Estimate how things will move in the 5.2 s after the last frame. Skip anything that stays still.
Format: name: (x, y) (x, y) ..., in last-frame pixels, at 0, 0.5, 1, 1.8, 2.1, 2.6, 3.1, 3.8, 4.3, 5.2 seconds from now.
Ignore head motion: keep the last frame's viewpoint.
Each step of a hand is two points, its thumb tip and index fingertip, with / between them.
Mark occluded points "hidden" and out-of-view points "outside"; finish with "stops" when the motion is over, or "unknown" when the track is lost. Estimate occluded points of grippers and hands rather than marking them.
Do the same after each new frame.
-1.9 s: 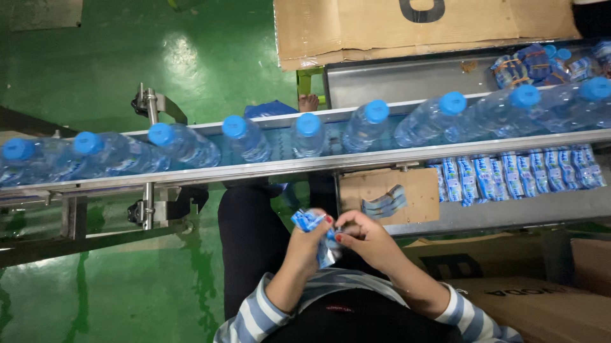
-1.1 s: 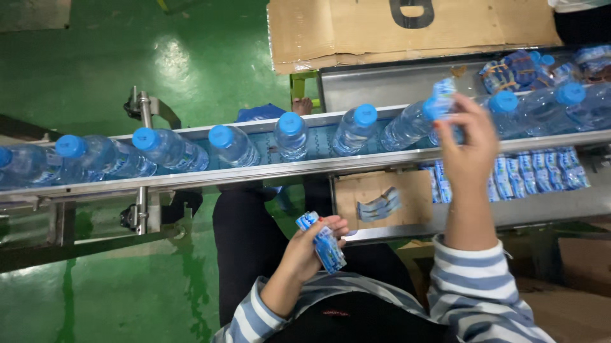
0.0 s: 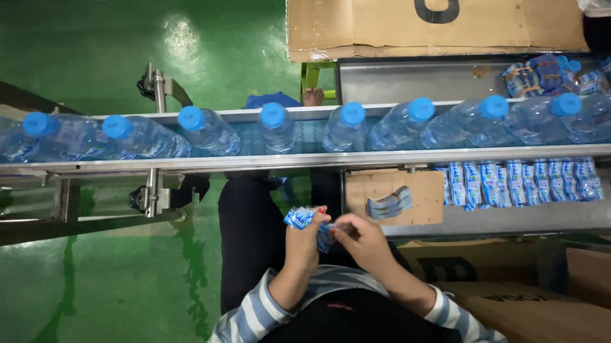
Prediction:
blue label sleeve: (327, 230) (392, 186) (380, 116) (304, 134) hidden hidden hidden hidden hidden hidden
blue label sleeve: hidden hidden hidden hidden hidden (323, 223) (385, 177) (384, 117) (332, 121) hidden
left hand: (322, 210)/(321, 209) (316, 209)/(326, 205) (317, 206)/(331, 203) (310, 205)/(325, 202) (306, 205)/(318, 202) (317, 209)/(322, 209) (313, 203)/(326, 208) (311, 202)/(323, 207) (309, 202)/(322, 208) (296, 204)/(307, 200)
right hand: (329, 232)/(332, 225) (413, 183)/(412, 186) (372, 131)/(403, 121) (293, 147)/(307, 93) (270, 170)/(284, 114) (327, 227)/(330, 219) (423, 188)/(420, 172) (376, 128)/(399, 130) (343, 140)/(356, 133) (285, 218)/(292, 174)

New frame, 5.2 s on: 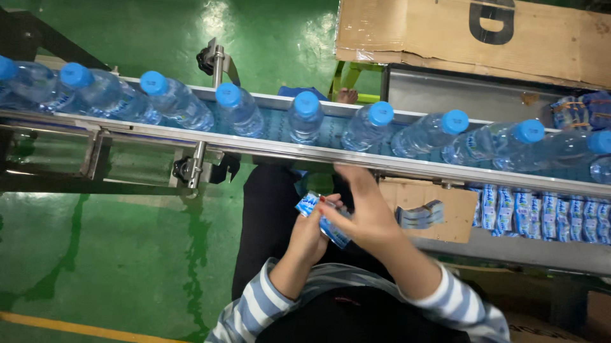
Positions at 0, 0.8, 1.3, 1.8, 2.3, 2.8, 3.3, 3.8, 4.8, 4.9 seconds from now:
bunch of blue label sleeves: (323, 217) (329, 223) (326, 219) (329, 221) (328, 223) (326, 223) (324, 218) (335, 223) (325, 220) (325, 220)
blue label sleeve: hidden hidden hidden (340, 220) (349, 115) hidden hidden hidden hidden hidden
blue label sleeve: hidden hidden hidden hidden hidden hidden (337, 223) (386, 154) (371, 134) hidden
right hand: (321, 209)/(336, 167) (350, 119)/(369, 123) (308, 154)/(337, 103) (347, 220)/(347, 215) (340, 121)/(362, 126) (294, 143)/(326, 88) (339, 229)/(344, 213) (391, 154)/(386, 165) (358, 143)/(405, 101) (354, 156)/(404, 114)

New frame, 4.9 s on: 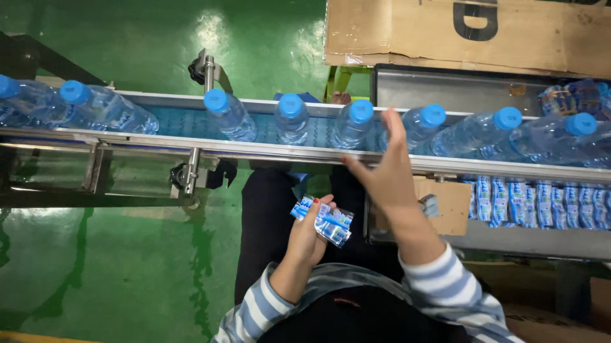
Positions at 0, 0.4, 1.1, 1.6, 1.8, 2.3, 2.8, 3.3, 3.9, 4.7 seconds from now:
bunch of blue label sleeves: (323, 221) (325, 221) (330, 221) (322, 221) (326, 226) (329, 224) (325, 223) (331, 225) stops
blue label sleeve: hidden (336, 220) (382, 131) hidden hidden hidden hidden hidden hidden hidden
blue label sleeve: hidden hidden hidden (334, 223) (349, 204) (399, 122) hidden hidden hidden hidden
blue label sleeve: hidden hidden hidden hidden hidden hidden hidden (418, 195) (450, 132) hidden
left hand: (316, 200)/(329, 197) (325, 202)/(330, 201) (328, 201)/(339, 199) (330, 203)/(330, 205) (330, 203)/(332, 209) (329, 203)/(341, 200) (326, 203)/(333, 202) (330, 207)/(343, 200) (335, 205)/(346, 205) (338, 203)/(342, 201)
right hand: (344, 155)/(390, 111) (339, 220)/(341, 216) (364, 135)/(405, 104) (339, 223)/(343, 217) (370, 207)/(367, 206) (382, 129)/(419, 118) (346, 191)/(366, 167) (439, 189)/(441, 184) (431, 135)/(482, 116) (346, 211)/(368, 176)

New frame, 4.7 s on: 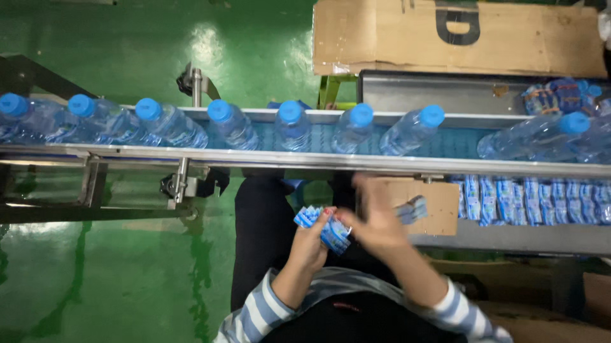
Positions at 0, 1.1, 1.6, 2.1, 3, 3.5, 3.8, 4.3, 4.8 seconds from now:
bunch of blue label sleeves: (325, 228) (337, 228) (332, 226) (326, 225) (322, 240) (327, 236) (335, 236) (321, 230) (324, 228)
blue label sleeve: hidden hidden hidden (340, 227) (508, 172) (425, 132) (392, 138) hidden hidden
blue label sleeve: hidden hidden hidden hidden hidden hidden hidden (333, 214) (364, 131)
left hand: (329, 208)/(333, 206) (332, 207)/(348, 211) (333, 210)/(343, 211) (339, 215)/(336, 214) (320, 221)/(325, 221) (327, 218)/(333, 217) (331, 214)/(345, 212) (326, 209)/(329, 210) (321, 207)/(333, 201)
right hand: (335, 215)/(356, 180) (442, 134)/(479, 125) (399, 182)/(422, 160) (347, 227)/(344, 223) (529, 178)/(512, 190) (406, 144)/(442, 118) (378, 155)/(423, 109) (349, 222)/(349, 218) (359, 140)/(383, 122)

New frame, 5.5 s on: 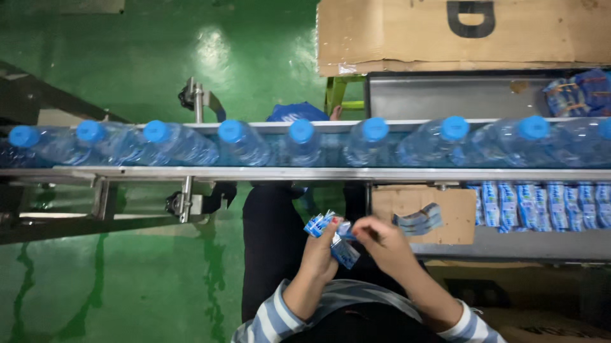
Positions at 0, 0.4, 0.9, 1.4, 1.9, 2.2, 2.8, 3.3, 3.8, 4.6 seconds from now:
blue label sleeve: (345, 231) (437, 111) hidden hidden hidden hidden hidden hidden hidden hidden
blue label sleeve: hidden hidden hidden (367, 221) (469, 129) (425, 136) hidden hidden hidden hidden
blue label sleeve: hidden hidden hidden hidden hidden hidden hidden (349, 235) (349, 238) (466, 192)
right hand: (356, 231)/(353, 234) (445, 130)/(439, 134) (346, 186)/(380, 136) (376, 225)/(371, 226) (464, 142)/(481, 147) (411, 150)/(459, 114) (363, 219)/(377, 196) (357, 241)/(354, 234) (358, 241)/(356, 238) (483, 196)/(480, 197)

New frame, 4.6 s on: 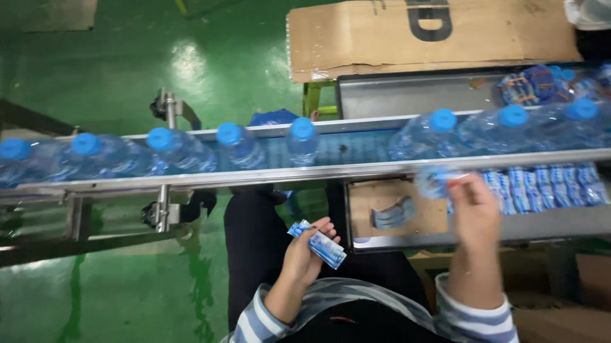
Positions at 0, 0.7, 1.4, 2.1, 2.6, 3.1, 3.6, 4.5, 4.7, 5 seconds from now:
blue label sleeve: (435, 181) (495, 123) hidden hidden hidden hidden hidden hidden hidden hidden
blue label sleeve: hidden hidden (337, 241) (334, 242) (333, 245) (330, 245) (324, 247) (329, 241) (332, 241) (378, 214)
left hand: (317, 230)/(329, 220) (321, 222)/(332, 221) (328, 221)/(330, 217) (326, 225)/(329, 223) (321, 228)/(329, 230) (319, 230)/(326, 231) (313, 231)/(320, 232) (320, 228)/(326, 229) stops
right hand: (451, 184)/(448, 185) (483, 127)/(521, 122) (334, 247)/(335, 237) (343, 240)/(342, 241) (339, 244)/(338, 243) (337, 244)/(335, 245) (331, 246)/(327, 242) (339, 242)/(337, 241) (342, 242)/(339, 238) (393, 214)/(390, 210)

